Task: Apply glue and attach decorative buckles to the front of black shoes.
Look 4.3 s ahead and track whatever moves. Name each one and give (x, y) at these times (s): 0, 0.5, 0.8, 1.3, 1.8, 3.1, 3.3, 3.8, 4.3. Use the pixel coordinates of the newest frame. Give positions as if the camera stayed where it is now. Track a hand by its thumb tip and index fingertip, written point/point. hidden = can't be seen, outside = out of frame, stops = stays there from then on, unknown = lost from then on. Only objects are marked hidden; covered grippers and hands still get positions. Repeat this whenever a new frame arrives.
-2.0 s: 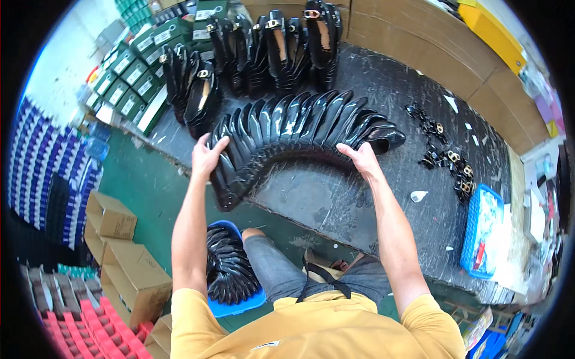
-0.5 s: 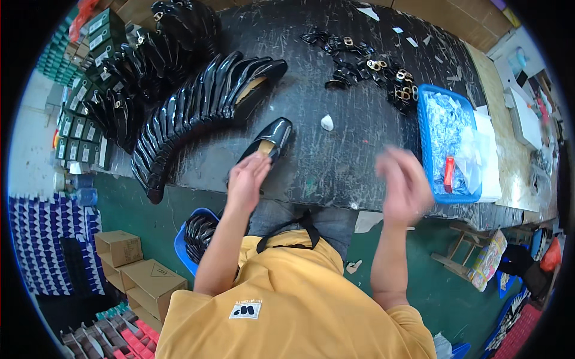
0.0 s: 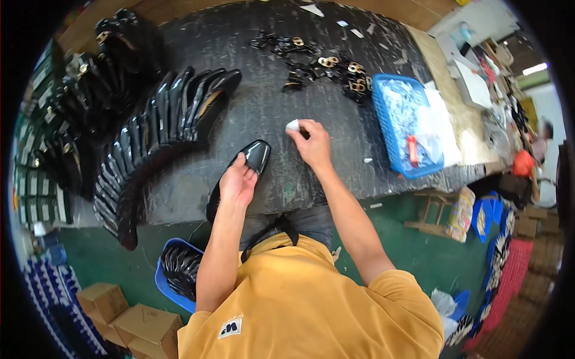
small white glue bottle: (293, 127) (275, 167) (273, 167) (273, 168) (293, 153) (287, 115) stops
gold buckle on black strap: hidden hidden hidden hidden hidden (316, 140) (318, 140) (260, 158) (262, 158)
left hand: (242, 152)/(250, 150) (248, 153)/(258, 151) (249, 152)/(260, 151) (250, 152)/(261, 153) (250, 151)/(261, 149) (245, 155)/(254, 155) (249, 154)/(258, 153) (249, 152)/(261, 153) (263, 155)/(267, 157)
right hand: (293, 132)/(299, 127) (277, 173)/(281, 166) (277, 172)/(281, 165) (278, 171)/(282, 166) (294, 157)/(294, 153) (322, 147)/(324, 137) (320, 147)/(322, 138) (267, 165)/(269, 153) (272, 167)/(272, 155)

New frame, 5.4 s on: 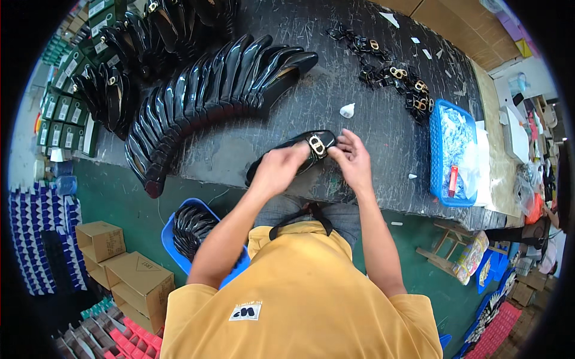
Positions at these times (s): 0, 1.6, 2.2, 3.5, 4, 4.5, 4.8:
glossy black shoe: (292, 155) (112, 99) stops
glossy black shoe: (286, 78) (312, 101) (314, 157) (304, 165) stops
small white glue bottle: (348, 110) (348, 110) (351, 166) (340, 169) (372, 131) stops
gold buckle on black strap: (316, 144) (104, 82) stops
gold buckle on black strap: hidden hidden hidden hidden hidden (415, 104) (382, 151)
left hand: (300, 150)/(303, 156) (291, 93)/(302, 82) (308, 150)/(308, 139) (316, 138)/(324, 142) stops
right hand: (331, 149)/(343, 131) (349, 130)/(361, 119) (344, 168)/(349, 167) (341, 175)/(346, 170) (368, 136)/(373, 131) (406, 108)/(412, 109) (388, 157)/(391, 151)

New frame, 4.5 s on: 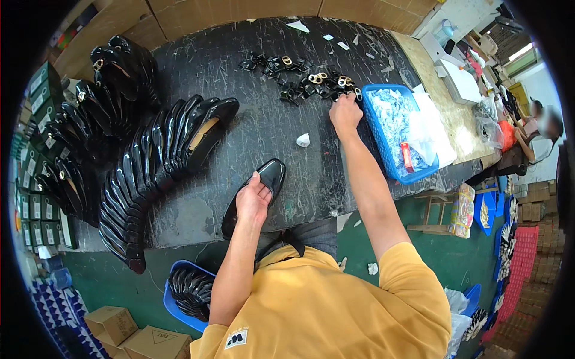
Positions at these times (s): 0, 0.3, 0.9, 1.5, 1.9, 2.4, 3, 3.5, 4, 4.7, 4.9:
glossy black shoe: (253, 196) (253, 195) (253, 197) (250, 199) (252, 196) (248, 202) (245, 191) (129, 190) (64, 199) (74, 192) (74, 192)
glossy black shoe: (210, 132) (210, 132) (210, 132) (210, 132) (210, 132) (210, 132) (210, 132) (210, 132) (210, 132) (233, 155) (238, 197)
gold buckle on black strap: (344, 97) (323, 156) (307, 167) (262, 179) (266, 174) (270, 187) (266, 176) (114, 161) (52, 188) (53, 183) (53, 183)
left hand: (255, 171)/(264, 173) (255, 170)/(265, 172) (258, 173)/(266, 173) (257, 172)/(267, 173) (273, 174)/(273, 176) (261, 188)/(261, 192) (252, 174)/(256, 178) (162, 216)/(155, 217) (81, 205)/(76, 206) (213, 151)/(217, 140) (226, 197)/(227, 183)
right hand: (336, 105)/(342, 103) (333, 159)/(333, 153) (314, 176)/(317, 167) (276, 185)/(277, 173) (278, 186)/(275, 177) (266, 198)/(270, 179) (275, 182)/(288, 155) (306, 177)/(306, 166) (298, 180)/(297, 175) (306, 153)/(318, 137) (298, 145)/(306, 136)

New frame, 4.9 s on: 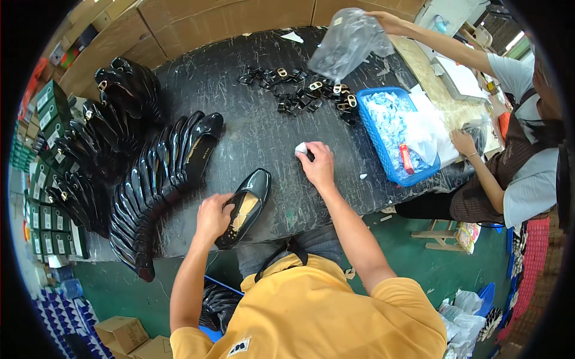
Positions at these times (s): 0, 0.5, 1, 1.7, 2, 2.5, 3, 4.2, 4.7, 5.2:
small white glue bottle: (302, 149) (293, 181) (270, 194) (268, 194) (272, 197) (296, 159) (292, 151) stops
gold buckle on black strap: hidden hidden hidden hidden hidden hidden (312, 105) (265, 183) (262, 188) (262, 187)
left hand: (231, 207)/(232, 194) (245, 179)/(257, 177) (247, 182)/(258, 181) (249, 182)/(260, 183) (248, 182)/(259, 182) (250, 183)/(260, 182) (248, 186)/(258, 185) (249, 185)/(258, 185) (249, 184)/(260, 183) (262, 185)/(264, 186)
right hand: (299, 154)/(306, 145) (293, 187)/(296, 183) (276, 198)/(278, 192) (273, 196)/(279, 193) (278, 199)/(283, 196) (298, 164)/(299, 158) (313, 112)/(317, 103) (273, 192)/(274, 180) (269, 193)/(268, 183) (270, 195)/(268, 182)

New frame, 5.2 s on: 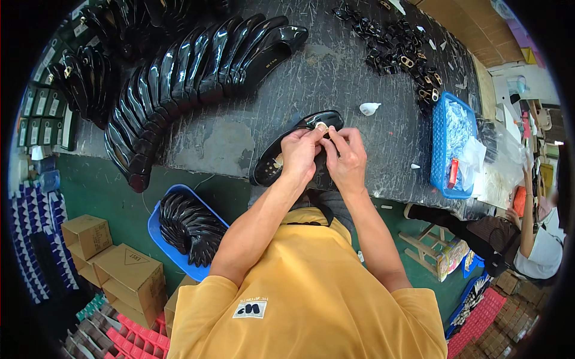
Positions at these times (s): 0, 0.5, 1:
left hand: (322, 126)/(321, 129) (319, 132)/(320, 138) (289, 150)/(288, 158)
right hand: (328, 141)/(334, 127) (320, 144)/(326, 130) (336, 123)/(342, 110)

